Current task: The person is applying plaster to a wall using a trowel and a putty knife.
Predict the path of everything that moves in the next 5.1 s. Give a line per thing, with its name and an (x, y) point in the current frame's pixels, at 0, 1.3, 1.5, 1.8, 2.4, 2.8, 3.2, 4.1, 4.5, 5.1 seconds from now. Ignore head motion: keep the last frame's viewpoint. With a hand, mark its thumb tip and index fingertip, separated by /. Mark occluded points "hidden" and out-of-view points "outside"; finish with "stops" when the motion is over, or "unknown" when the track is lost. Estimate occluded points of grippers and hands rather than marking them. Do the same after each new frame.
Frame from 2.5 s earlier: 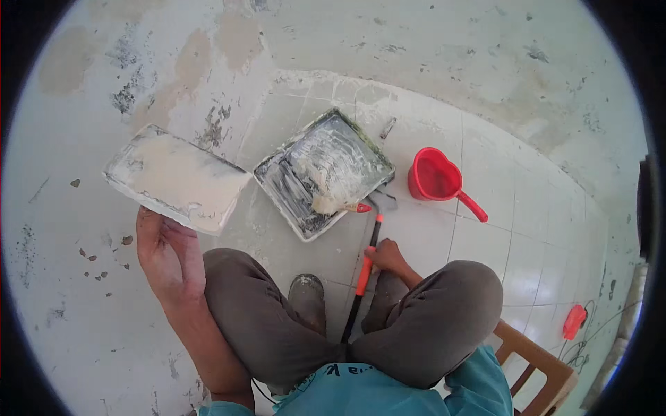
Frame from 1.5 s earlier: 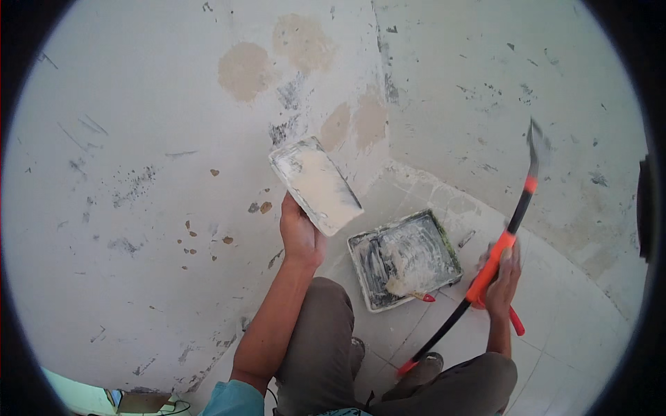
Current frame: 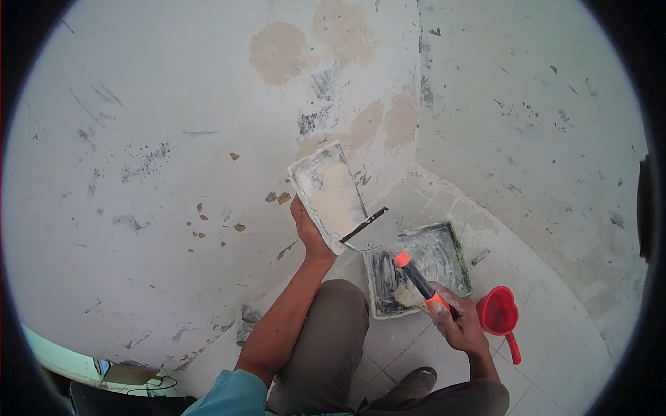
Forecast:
rectangular plastering trowel: (330, 196) (363, 223) (351, 206) (350, 204) (347, 202) (347, 203) (352, 211) (320, 208) (357, 210) (347, 204)
scraper with long orange and black handle: (435, 302) (463, 285) (476, 284) (465, 296) (455, 306) (452, 306) (447, 304) (466, 327) (475, 315) (481, 310)
left hand: (294, 201)/(309, 182) (342, 210)/(360, 197) (325, 203)/(345, 193) (328, 208)/(342, 196) (318, 207)/(323, 190) (312, 205)/(326, 186) (333, 218)/(338, 197) (300, 216)/(314, 198) (335, 209)/(347, 196) (331, 215)/(323, 196)
right hand: (437, 306)/(431, 286) (461, 289)/(457, 266) (472, 290)/(476, 262) (454, 300)/(466, 273) (445, 307)/(453, 284) (442, 309)/(448, 286) (441, 308)/(447, 283) (469, 327)/(464, 313) (465, 317)/(480, 290) (471, 314)/(481, 283)

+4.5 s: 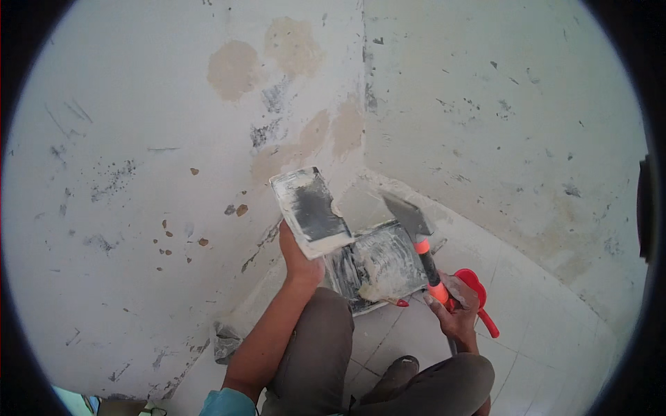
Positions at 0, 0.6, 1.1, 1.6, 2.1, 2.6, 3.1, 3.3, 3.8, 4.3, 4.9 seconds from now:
rectangular plastering trowel: (311, 212) (302, 208) (297, 213) (290, 209) (297, 208) (327, 215) (334, 216) (317, 215) (293, 208) (322, 214) (323, 214)
scraper with long orange and black handle: (440, 293) (443, 286) (432, 291) (440, 303) (454, 290) (460, 276) (459, 280) (452, 284) (442, 297) (461, 271) (458, 268)
left hand: (291, 213)/(301, 201) (288, 219)/(279, 203) (281, 227)/(282, 210) (295, 218)/(277, 207) (287, 213)/(301, 203) (329, 214)/(352, 212) (334, 215)/(354, 214) (320, 214)/(339, 214) (291, 208)/(303, 207) (325, 220)/(340, 210) (328, 224)/(335, 231)
right hand: (431, 297)/(440, 270) (435, 292)/(439, 261) (430, 297)/(425, 267) (441, 312)/(431, 292) (442, 293)/(453, 267) (461, 278)/(461, 268) (458, 282)/(453, 272) (452, 287)/(450, 272) (441, 298)/(441, 274) (459, 275)/(452, 259) (459, 270)/(452, 250)

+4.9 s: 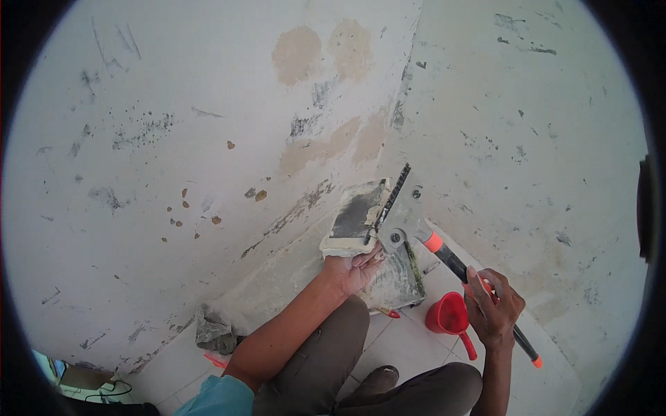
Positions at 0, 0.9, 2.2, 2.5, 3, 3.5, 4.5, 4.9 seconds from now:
rectangular plastering trowel: (356, 217) (306, 220) (368, 157) (367, 131) (371, 78) (368, 69) (347, 81) (361, 74)
scraper with long orange and black handle: (479, 284) (386, 343) (370, 320) stops
left hand: (359, 228)/(365, 236) (291, 231)/(308, 214) (332, 185)/(327, 164) (321, 193)/(308, 170) (328, 195)/(321, 176) (325, 201)/(327, 182) stops
right hand: (468, 289)/(470, 270) (381, 350)/(385, 336) (367, 176)/(344, 151) (376, 147)/(349, 122) (386, 82)/(378, 73) (377, 75)/(370, 67) (360, 81)/(362, 77) (373, 75)/(370, 73)

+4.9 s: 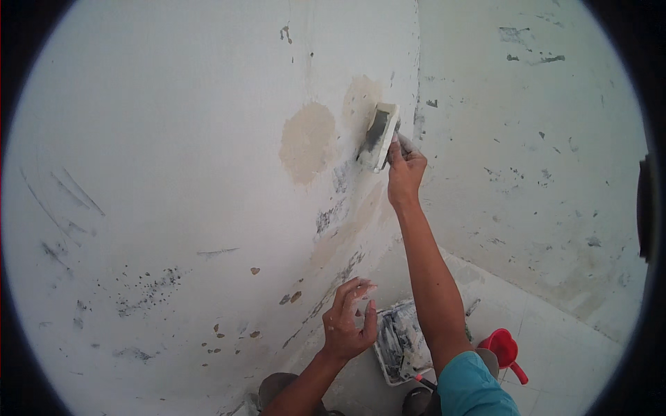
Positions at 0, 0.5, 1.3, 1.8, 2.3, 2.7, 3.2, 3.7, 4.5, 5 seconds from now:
rectangular plastering trowel: (379, 137) (371, 147) (368, 111) (383, 123) (351, 116) (383, 117) (358, 108) (390, 120) (344, 145) (406, 162)
left hand: (371, 302)/(370, 285) (372, 302)/(370, 284) (372, 307)/(368, 289) (364, 310)/(361, 291) (363, 312)/(355, 294) (371, 307)/(366, 289) (367, 307)/(358, 289) (365, 306)/(358, 286) (362, 309)/(353, 289) (359, 311)/(359, 297)
right hand: (393, 137)/(387, 133) (387, 143)/(384, 139) (383, 111)/(382, 113) (397, 121)/(395, 115) (365, 121)/(368, 112) (396, 114)/(394, 116) (371, 104)/(376, 105) (399, 118)/(400, 110) (361, 145)/(365, 133) (421, 173)/(407, 154)

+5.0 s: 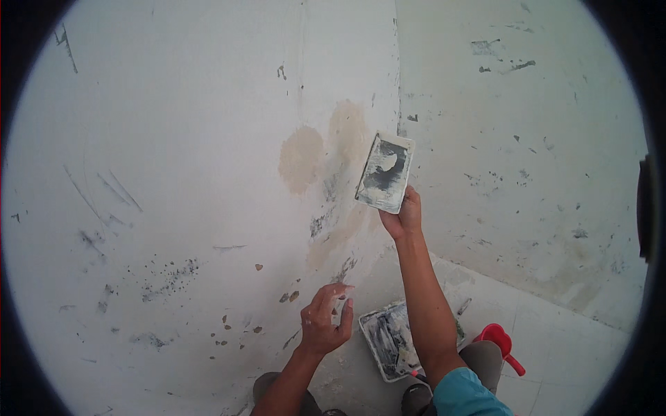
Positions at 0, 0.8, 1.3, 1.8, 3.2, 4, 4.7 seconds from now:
rectangular plastering trowel: (386, 173) (366, 183) (360, 224) (340, 235) (403, 253) (412, 253) (346, 239)
left hand: (349, 302)/(349, 289) (348, 300)/(349, 290) (367, 345)/(374, 336) (364, 356)/(382, 344) (342, 243)/(337, 205) (346, 343)/(340, 338) (357, 351)/(351, 341)
right hand: (399, 181)/(387, 166) (384, 181)/(377, 172) (371, 220)/(363, 214) (351, 228)/(352, 227) (419, 250)/(415, 242) (425, 258)/(418, 246) (359, 229)/(358, 223)

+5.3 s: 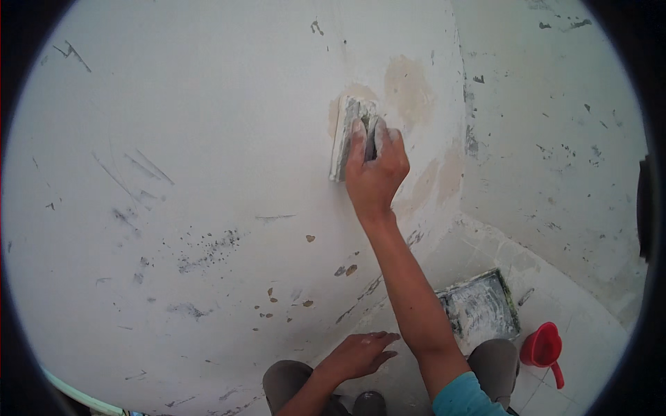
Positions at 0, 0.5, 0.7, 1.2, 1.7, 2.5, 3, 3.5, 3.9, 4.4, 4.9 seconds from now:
rectangular plastering trowel: (352, 138) (336, 213) (376, 163) (374, 176) (396, 221) (346, 237) (409, 251) (361, 274) (473, 270) (459, 268) (402, 276)
left hand: (394, 353)/(396, 336) (390, 356)/(393, 337) (391, 355)/(395, 336) (383, 358)/(385, 342) (385, 362)/(386, 348) (382, 368)/(381, 357) (385, 354)/(382, 347) (375, 324)/(362, 302) (469, 301)/(479, 290) (447, 297)/(449, 279) (372, 310)/(381, 289)
right hand: (361, 132)/(374, 123) (344, 203)/(356, 188) (384, 158)/(399, 148) (385, 168)/(393, 163) (414, 211)/(404, 204) (361, 228)/(369, 218) (425, 256)/(410, 242) (394, 281)/(377, 265) (496, 288)/(497, 273) (546, 354)/(556, 337) (492, 409)/(501, 389)

